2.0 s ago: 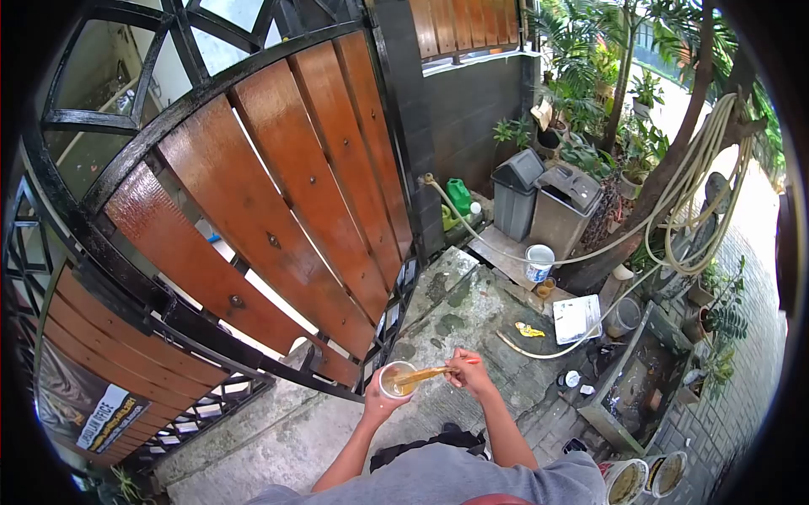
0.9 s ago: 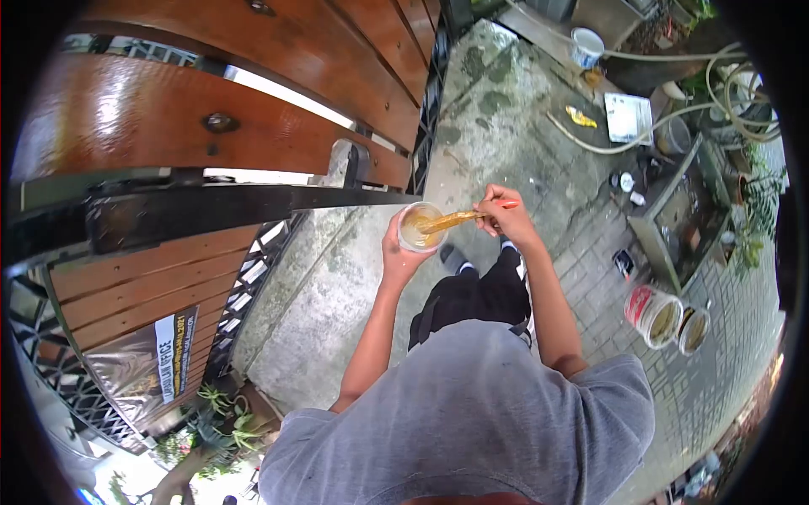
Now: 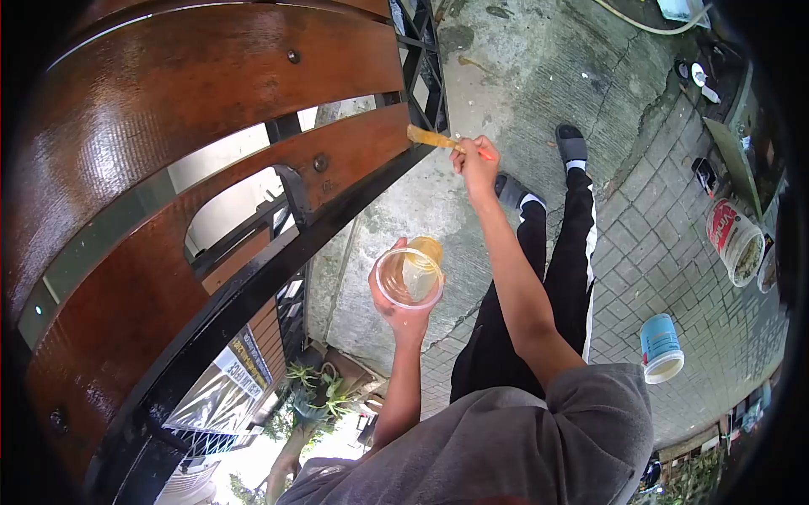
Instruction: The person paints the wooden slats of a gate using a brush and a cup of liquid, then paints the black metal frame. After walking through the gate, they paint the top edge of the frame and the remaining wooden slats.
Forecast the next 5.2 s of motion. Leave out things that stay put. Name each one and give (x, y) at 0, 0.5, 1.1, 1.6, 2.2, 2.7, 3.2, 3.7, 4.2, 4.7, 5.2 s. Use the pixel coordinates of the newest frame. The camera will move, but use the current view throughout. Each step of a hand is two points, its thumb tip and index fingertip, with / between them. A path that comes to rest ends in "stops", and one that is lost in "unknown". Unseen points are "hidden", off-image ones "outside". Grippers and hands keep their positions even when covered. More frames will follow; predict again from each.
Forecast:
clear plastic cup: (412, 273) (409, 288) (426, 292) (441, 297) (451, 306) (448, 311) (445, 313) (435, 328) (425, 344) stops
orange-tipped paintbrush: (447, 143) (434, 127) (409, 116) (438, 114) (451, 127) (438, 145) (429, 166) (397, 162) (379, 179) (383, 181) (383, 158)
right hand: (459, 138)/(460, 144) (441, 119)/(449, 132) (429, 104)/(441, 118) (453, 108)/(460, 117) (460, 120)/(468, 131) (459, 140)/(466, 152) (453, 155)/(464, 167) (425, 147)/(438, 164) (399, 160)/(417, 177) (396, 163)/(420, 177) (403, 141)/(429, 154)

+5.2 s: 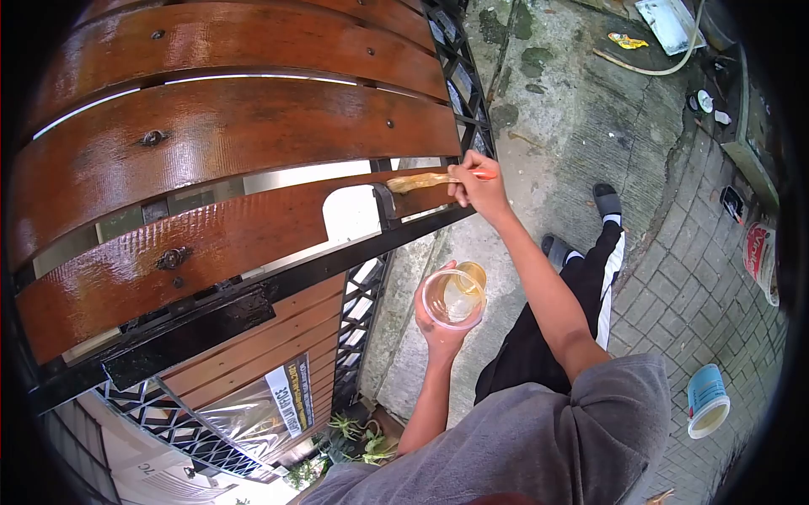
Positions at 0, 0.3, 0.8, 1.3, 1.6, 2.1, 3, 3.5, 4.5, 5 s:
clear plastic cup: (455, 297) (452, 294) (446, 293) (430, 312) (416, 326) (398, 343) (378, 351) (380, 338) (395, 349) (401, 354)
orange-tipped paintbrush: (439, 179) (444, 174) (447, 203) (403, 227) (390, 227) (368, 235) (386, 226) (408, 221) (373, 236) (369, 176)
right hand: (449, 170)/(463, 178) (456, 165)/(468, 175) (463, 195)/(473, 202) (409, 229)/(428, 227) (396, 230)/(409, 220) (373, 237)/(377, 226) (386, 220)/(403, 225) (416, 210)/(427, 218) (399, 248)/(392, 246) (383, 167)/(387, 172)

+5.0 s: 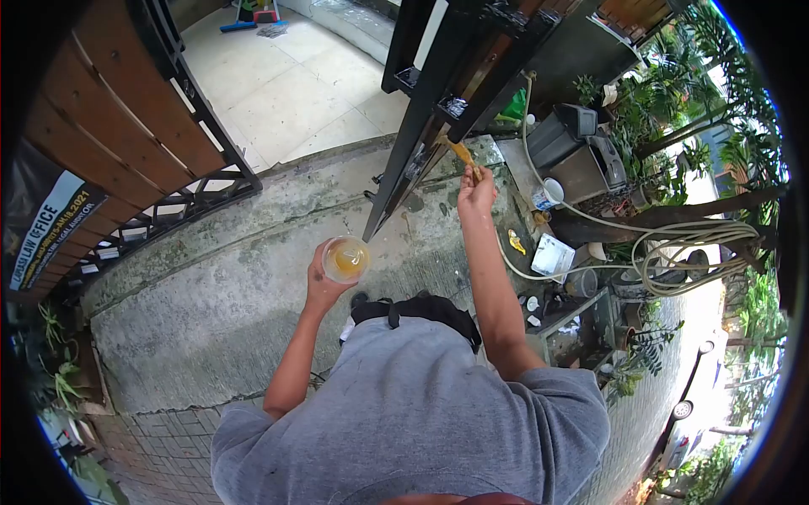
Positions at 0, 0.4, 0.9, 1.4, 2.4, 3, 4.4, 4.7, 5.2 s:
clear plastic cup: (346, 259) (368, 251) (379, 247) (376, 230) (347, 237) (360, 205) (307, 241) (289, 246) (271, 209)
orange-tipped paintbrush: (466, 158) (451, 177) (441, 175) (454, 172) (442, 170) (453, 174) (441, 177) (438, 173) (409, 222)
left hand: (360, 275)/(340, 241) (382, 271)/(363, 230) (394, 267)/(376, 230) (385, 252)/(381, 214) (362, 247)/(334, 228) (369, 216)/(344, 182) (329, 253)/(293, 221) (312, 259)/(281, 226) (288, 226)/(272, 187)
right hand: (482, 165)/(478, 167) (470, 186)/(464, 187) (455, 186)/(450, 188) (463, 179)/(459, 185) (444, 171)/(442, 183) (461, 194)/(456, 192) (439, 184)/(445, 186) (438, 176)/(447, 181) (407, 230)/(416, 234)

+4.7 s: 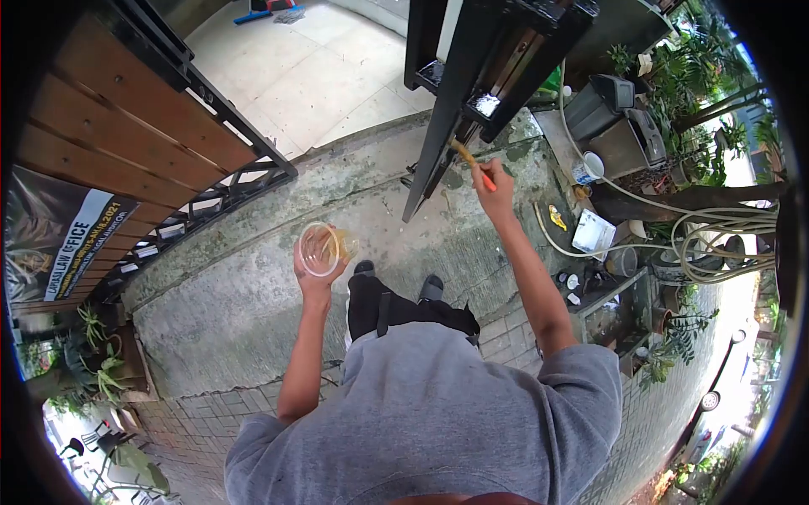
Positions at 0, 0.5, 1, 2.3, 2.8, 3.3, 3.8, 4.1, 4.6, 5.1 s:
clear plastic cup: (325, 249) (305, 211) (354, 237) (251, 278) (201, 268) (199, 243) (228, 160) (252, 106) (287, 79) (264, 33)
orange-tipped paintbrush: (473, 164) (446, 213) (406, 381) (273, 263) (183, 249) (184, 224) (222, 139) (250, 82) (281, 54) (255, 4)
left hand: (348, 260)/(315, 229) (323, 227)/(303, 188) (364, 260)/(356, 212) (264, 295)/(241, 262) (207, 284)/(196, 246) (203, 265)/(194, 227) (229, 180)/(227, 148) (250, 124)/(254, 90) (280, 97)/(289, 68) (260, 43)/(269, 23)
right hand: (473, 167)/(483, 171) (444, 221)/(453, 224) (418, 377)/(415, 382) (275, 255)/(284, 258) (180, 248)/(187, 245) (182, 220)/(184, 218) (218, 132)/(228, 131) (247, 73)/(260, 74) (275, 35)/(295, 36) outside

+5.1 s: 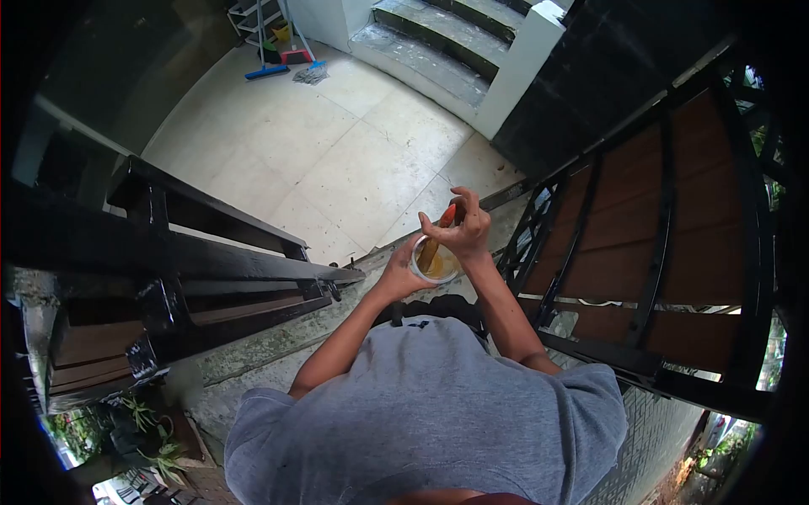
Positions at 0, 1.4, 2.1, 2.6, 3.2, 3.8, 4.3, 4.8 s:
clear plastic cup: (436, 261) (432, 76) outside outside outside outside outside outside
orange-tipped paintbrush: (436, 237) (422, 63) outside outside outside outside outside outside
left hand: (440, 283)/(431, 238) (449, 86)/(423, 66) outside outside outside outside outside outside
right hand: (428, 212)/(455, 193) (502, 51)/(498, 55) outside (468, 91)/(473, 98) (460, 18)/(460, 25) (465, 10)/(462, 14) outside outside

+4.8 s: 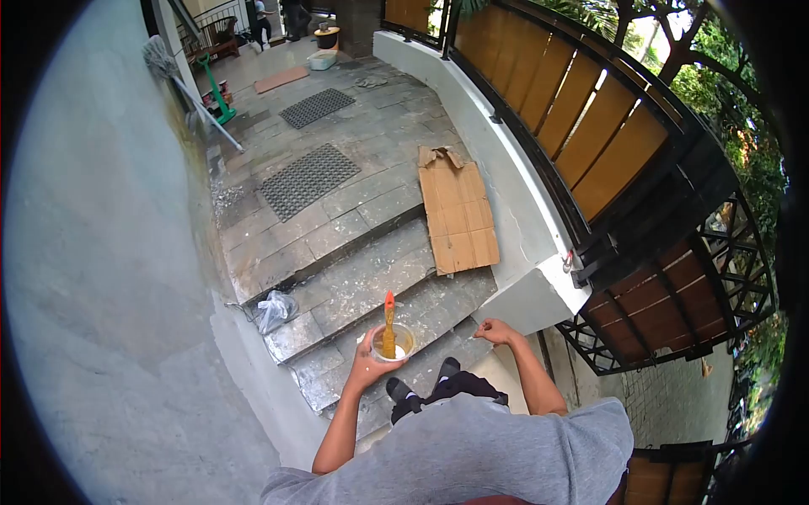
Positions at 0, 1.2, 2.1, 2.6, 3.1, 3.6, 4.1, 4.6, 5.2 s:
clear plastic cup: (393, 343) (373, 330) (376, 339) (424, 314) (484, 271) (509, 236) (510, 236) (503, 243) (504, 253)
orange-tipped paintbrush: (388, 324) (368, 311) (369, 320) (423, 296) (483, 257) (505, 222) (506, 223) (501, 230) (504, 238)
left hand: (406, 361)/(388, 328) (391, 346)/(370, 319) (392, 353)/(373, 326) (436, 333)/(423, 303) (495, 288)/(481, 259) (521, 249)/(504, 226) (520, 251)/(505, 225) (513, 260)/(499, 232) (511, 270)/(502, 240)
right hand: (473, 337)/(480, 332) (532, 252)/(465, 220) (452, 329)/(460, 297) (503, 329)/(517, 311) (541, 278)/(549, 256) (543, 275)/(546, 258) (544, 278)/(549, 256) (525, 284)/(533, 263) (611, 264)/(590, 240)

